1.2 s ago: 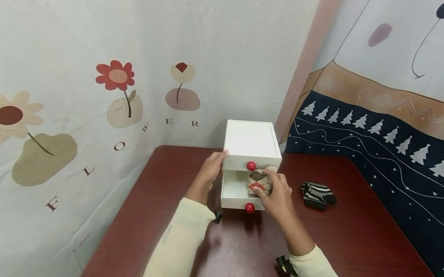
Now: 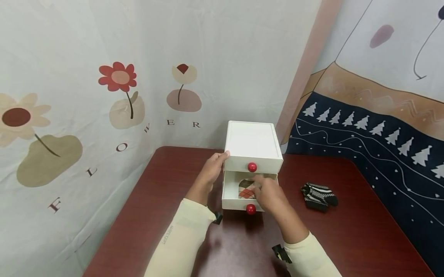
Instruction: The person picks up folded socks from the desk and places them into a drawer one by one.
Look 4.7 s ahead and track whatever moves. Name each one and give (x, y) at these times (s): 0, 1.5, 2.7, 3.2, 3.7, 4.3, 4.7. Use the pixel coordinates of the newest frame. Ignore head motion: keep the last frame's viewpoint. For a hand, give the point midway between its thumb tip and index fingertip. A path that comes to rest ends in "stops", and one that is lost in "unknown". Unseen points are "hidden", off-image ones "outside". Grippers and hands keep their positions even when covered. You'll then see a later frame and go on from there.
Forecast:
white drawer with red knob: (250, 201) (251, 201) (247, 179) stops
right hand: (246, 184) (243, 211) (243, 183) (243, 181) (243, 183) (243, 195) (241, 197)

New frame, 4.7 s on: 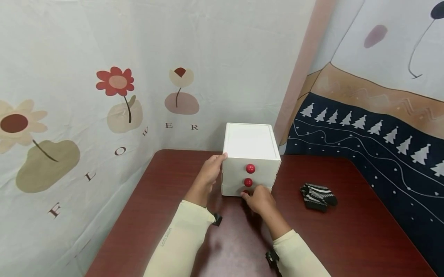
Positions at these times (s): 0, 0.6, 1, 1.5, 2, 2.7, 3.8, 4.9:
white drawer with red knob: (246, 192) (246, 192) (247, 195) (247, 201) (247, 208) (247, 211) stops
right hand: (240, 199) (242, 196) (242, 202) (242, 213) (243, 221) (242, 232) (297, 204) (309, 187)

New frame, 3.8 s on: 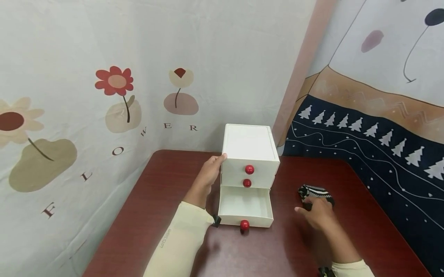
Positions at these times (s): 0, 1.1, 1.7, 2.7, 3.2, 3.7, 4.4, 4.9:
black and white striped folded socks: (316, 194) (312, 197) (310, 196) (308, 199) (298, 199) (276, 201) (257, 201) (249, 202)
right hand: (295, 205) (306, 188) (305, 190) (301, 192) (291, 192) (269, 196) (249, 197) (243, 198)

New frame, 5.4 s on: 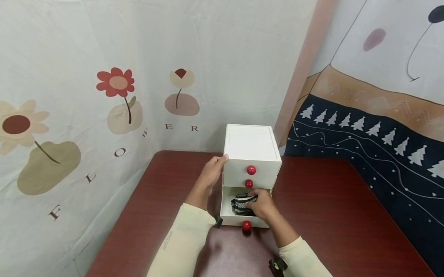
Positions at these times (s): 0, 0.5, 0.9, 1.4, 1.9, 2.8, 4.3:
white drawer with red knob: (246, 217) (246, 217) (246, 217) (246, 217) (246, 217) (246, 217) (246, 198)
right hand: (241, 201) (242, 204) (245, 208) (236, 212) (238, 218) (240, 230) (241, 209)

